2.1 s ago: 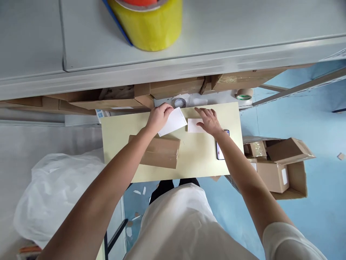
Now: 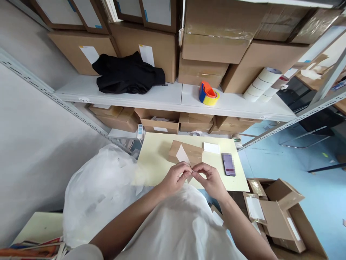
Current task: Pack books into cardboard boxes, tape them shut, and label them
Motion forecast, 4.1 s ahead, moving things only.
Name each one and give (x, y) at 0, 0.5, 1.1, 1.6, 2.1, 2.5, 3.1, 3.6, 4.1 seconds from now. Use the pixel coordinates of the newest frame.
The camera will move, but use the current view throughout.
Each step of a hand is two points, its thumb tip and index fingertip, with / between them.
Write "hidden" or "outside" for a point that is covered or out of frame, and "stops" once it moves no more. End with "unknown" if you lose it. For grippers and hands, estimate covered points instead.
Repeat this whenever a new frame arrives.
white shipping label: (183, 155) (190, 157) (203, 161) (192, 149) (199, 160) (189, 159) (186, 152) (188, 150) (187, 153)
label backing paper: hidden (173, 151) (165, 117) hidden hidden hidden hidden hidden hidden
left hand: (192, 172)/(193, 178) (163, 146)/(163, 150) (161, 116)/(163, 117) (190, 163)/(190, 160) (188, 156)/(186, 159) (179, 155)/(178, 159) (178, 149)/(177, 148) (180, 149)/(181, 145) (180, 153)/(179, 143)
right hand: (192, 174)/(193, 174) (201, 160)/(202, 165) (206, 165)/(207, 170) (196, 157)/(196, 160) (211, 160)/(210, 160) (200, 159)/(198, 163) (195, 153)/(195, 155) (195, 152)/(198, 147) (194, 160)/(200, 153)

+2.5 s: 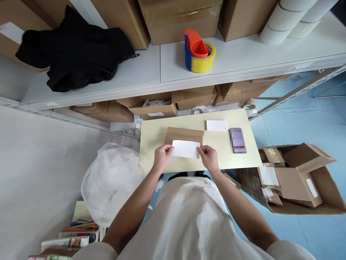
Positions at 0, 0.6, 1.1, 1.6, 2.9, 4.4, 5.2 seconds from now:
small taped cardboard box: (184, 138) (184, 138) (184, 138) (185, 140) (310, 191) hidden hidden
white shipping label: (186, 149) (184, 138) (185, 138) (185, 140) (310, 192) hidden hidden
left hand: (173, 147)/(174, 150) (174, 137)/(173, 135) (176, 138)/(177, 132) (177, 142)/(175, 130) (293, 183)/(286, 161) (144, 205)/(144, 198) outside
right hand: (197, 147)/(197, 151) (195, 138)/(195, 139) (193, 138)/(197, 131) (194, 146)/(201, 136) (334, 220)/(339, 214) (163, 178)/(159, 177) outside

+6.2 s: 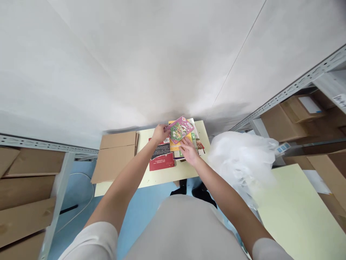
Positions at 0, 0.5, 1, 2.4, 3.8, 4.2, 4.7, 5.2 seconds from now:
small pink book: (180, 129) (182, 150) (221, 173) outside outside outside outside outside
left hand: (170, 131)/(169, 129) (172, 161)/(171, 157) (208, 176)/(207, 170) outside outside outside outside outside
right hand: (181, 144)/(183, 134) (187, 155)/(188, 149) (241, 173)/(234, 170) outside outside outside outside outside

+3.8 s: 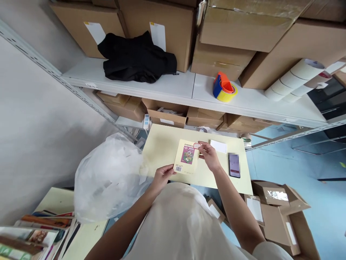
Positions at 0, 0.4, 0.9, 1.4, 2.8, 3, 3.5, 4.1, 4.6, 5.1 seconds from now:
small pink book: (187, 157) (190, 163) (189, 160) (189, 157) (187, 158) (184, 160) (182, 156) (165, 157) (164, 153) (159, 136)
left hand: (175, 170)/(176, 166) (179, 170)/(178, 168) (179, 169)/(179, 167) (179, 167)/(181, 164) (173, 166)/(172, 163) (169, 166)/(169, 164) (169, 167)/(171, 164) (158, 156)/(166, 161) (154, 149)/(157, 151) (153, 138)/(154, 134)
right hand: (199, 147)/(198, 144) (201, 150)/(198, 145) (191, 146)/(190, 145) (201, 157)/(198, 154) (194, 146)/(192, 145) (196, 144)/(192, 141) (197, 146)/(194, 142) (170, 141)/(169, 143) (166, 135)/(167, 138) (161, 140)/(161, 139)

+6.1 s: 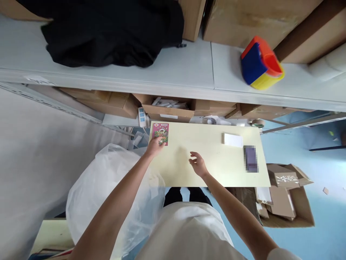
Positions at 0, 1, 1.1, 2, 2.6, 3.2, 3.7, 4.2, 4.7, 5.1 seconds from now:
orange and blue tape dispenser with yellow tape: (261, 64) (263, 67) (291, 77) (231, 163) stops
white foam wrapping sheet: hidden hidden hidden hidden hidden hidden hidden hidden (118, 219) (140, 227)
right hand: (190, 159)/(190, 154) (275, 74)/(267, 67) (297, 96)/(293, 82) (234, 172)/(236, 163) (234, 171)/(238, 162) (225, 175)/(224, 165) (190, 200)/(184, 199) (136, 217)/(133, 209) (123, 213)/(105, 218) (173, 242)/outside

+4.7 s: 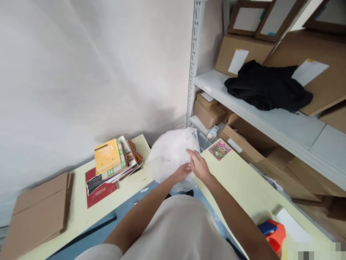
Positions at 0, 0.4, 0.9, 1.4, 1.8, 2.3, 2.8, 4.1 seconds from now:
small pink book: (220, 149) (220, 149) (220, 149) (220, 149) (220, 149) (220, 149) (222, 150) (231, 200)
white foam wrapping sheet: (184, 160) (205, 169) (223, 185) (223, 193) (222, 190) (224, 188) (224, 188) (214, 184)
left hand: (192, 167)/(194, 167) (179, 142)/(194, 153) (211, 162)/(210, 158) (210, 171)/(209, 169) (213, 188)/(218, 179) (216, 154)/(213, 152) (215, 152)/(214, 152) (219, 206)/(228, 201)
right hand: (193, 159)/(186, 152) (223, 189)/(211, 187) (241, 225)/(230, 216) (239, 227)/(232, 211) (229, 212)/(233, 202) (223, 167)/(224, 165) (221, 157)/(221, 158) (232, 213)/(245, 217)

